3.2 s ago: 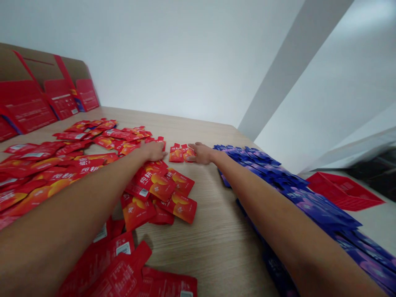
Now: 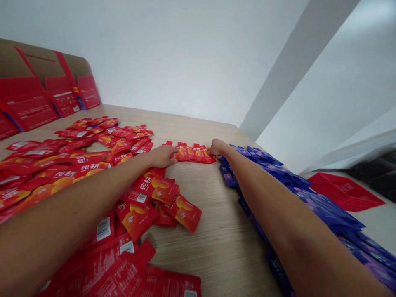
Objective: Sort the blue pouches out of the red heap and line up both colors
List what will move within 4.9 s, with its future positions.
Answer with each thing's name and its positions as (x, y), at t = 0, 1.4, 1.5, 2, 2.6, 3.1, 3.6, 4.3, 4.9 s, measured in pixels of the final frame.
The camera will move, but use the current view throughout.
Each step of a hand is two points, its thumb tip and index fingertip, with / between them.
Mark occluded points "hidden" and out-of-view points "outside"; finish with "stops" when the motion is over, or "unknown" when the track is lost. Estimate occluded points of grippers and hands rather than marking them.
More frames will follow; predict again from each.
red mango pouch: (186, 212) (186, 212) (186, 212) (189, 215) (194, 220) stops
red mango pouch: (163, 190) (163, 190) (163, 190) (167, 193) (149, 194) (147, 140) (144, 143) (153, 152) (159, 151)
left hand: (175, 161)/(178, 153) (181, 167)/(186, 157) (180, 167)/(183, 157) (169, 203)/(174, 185) (151, 197)/(147, 198) (145, 141)/(140, 131) (143, 141)/(131, 132) (153, 162)/(149, 154) (159, 167)/(154, 154)
right hand: (206, 157)/(210, 155) (190, 162)/(190, 156) (189, 163)/(191, 158) (176, 208)/(186, 193) (186, 216)/(194, 212) (185, 214)/(195, 208) (187, 219)/(194, 211) (186, 218)/(193, 212) (185, 215)/(191, 210)

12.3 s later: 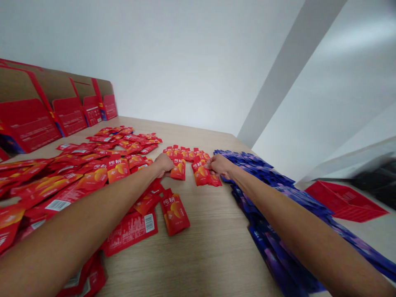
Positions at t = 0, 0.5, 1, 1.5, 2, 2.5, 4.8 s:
red mango pouch: (174, 213) (174, 213) (174, 213) (174, 213) (175, 213) (180, 210) (178, 173)
right hand: (202, 167)/(206, 172) (199, 168)/(202, 168) (198, 166)/(200, 162) (198, 184)/(200, 177) (166, 222)/(177, 197) (174, 218)/(181, 202) (190, 163)/(192, 162)

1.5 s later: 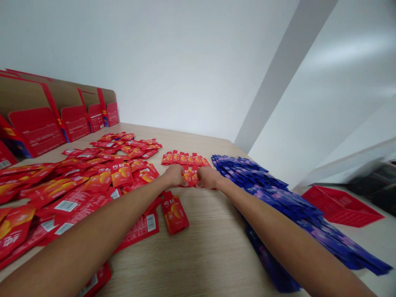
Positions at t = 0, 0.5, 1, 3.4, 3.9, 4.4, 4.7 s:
red mango pouch: (175, 214) (176, 214) (180, 212) (178, 176) stops
red mango pouch: hidden (151, 178) (151, 179) hidden (168, 172) (165, 172) (168, 174)
left hand: (187, 187)/(183, 178) (154, 167)/(159, 161) (142, 179)/(155, 178) unknown
right hand: (197, 187)/(199, 181) (167, 222)/(177, 199) (174, 219)/(181, 204) (189, 167)/(191, 166) (201, 160)/(202, 161) (198, 167)/(198, 169) (195, 174)/(195, 174)

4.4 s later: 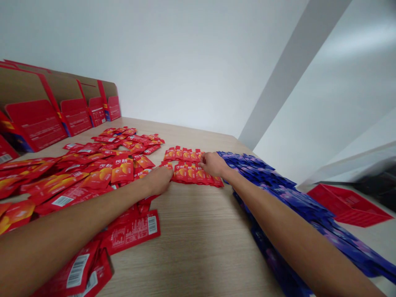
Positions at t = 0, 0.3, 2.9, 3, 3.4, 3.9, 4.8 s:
red mango pouch: hidden hidden (236, 212) (238, 218) (240, 221) (240, 219) (240, 217)
red mango pouch: hidden hidden (205, 199) (207, 201) (212, 204) (216, 212) (220, 210)
left hand: (164, 179)/(168, 180) (164, 179)/(169, 180) (200, 195)/(198, 190) (201, 201)/(198, 187) (210, 224)/(206, 194) (215, 235)/(212, 198) (218, 230)/(213, 200)
right hand: (201, 164)/(202, 166) (198, 171)/(198, 171) (236, 200)/(233, 204) (238, 205)/(235, 204) (227, 218)/(226, 206) unknown

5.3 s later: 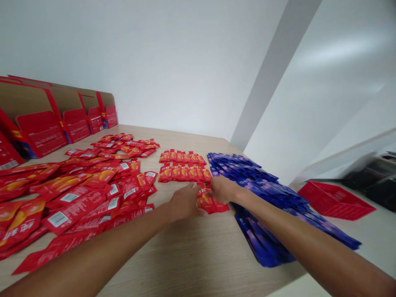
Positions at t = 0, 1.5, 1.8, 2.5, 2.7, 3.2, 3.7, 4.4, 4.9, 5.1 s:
red mango pouch: (220, 204) (205, 196) stops
red mango pouch: hidden hidden (151, 180) (197, 196) (198, 196) (197, 199) (199, 200) (197, 198) stops
red mango pouch: hidden (98, 180) (97, 180) (182, 203) (184, 204) (185, 203) (188, 203) (181, 202) stops
left hand: (203, 214)/(201, 192) (89, 208)/(97, 201) (95, 180)/(84, 190) (178, 192)/(176, 187) (183, 218)/(181, 189) (183, 224)/(183, 192) (191, 223)/(188, 193) (159, 178)/(158, 168) (138, 197)/(144, 187) (123, 188)/(128, 190)

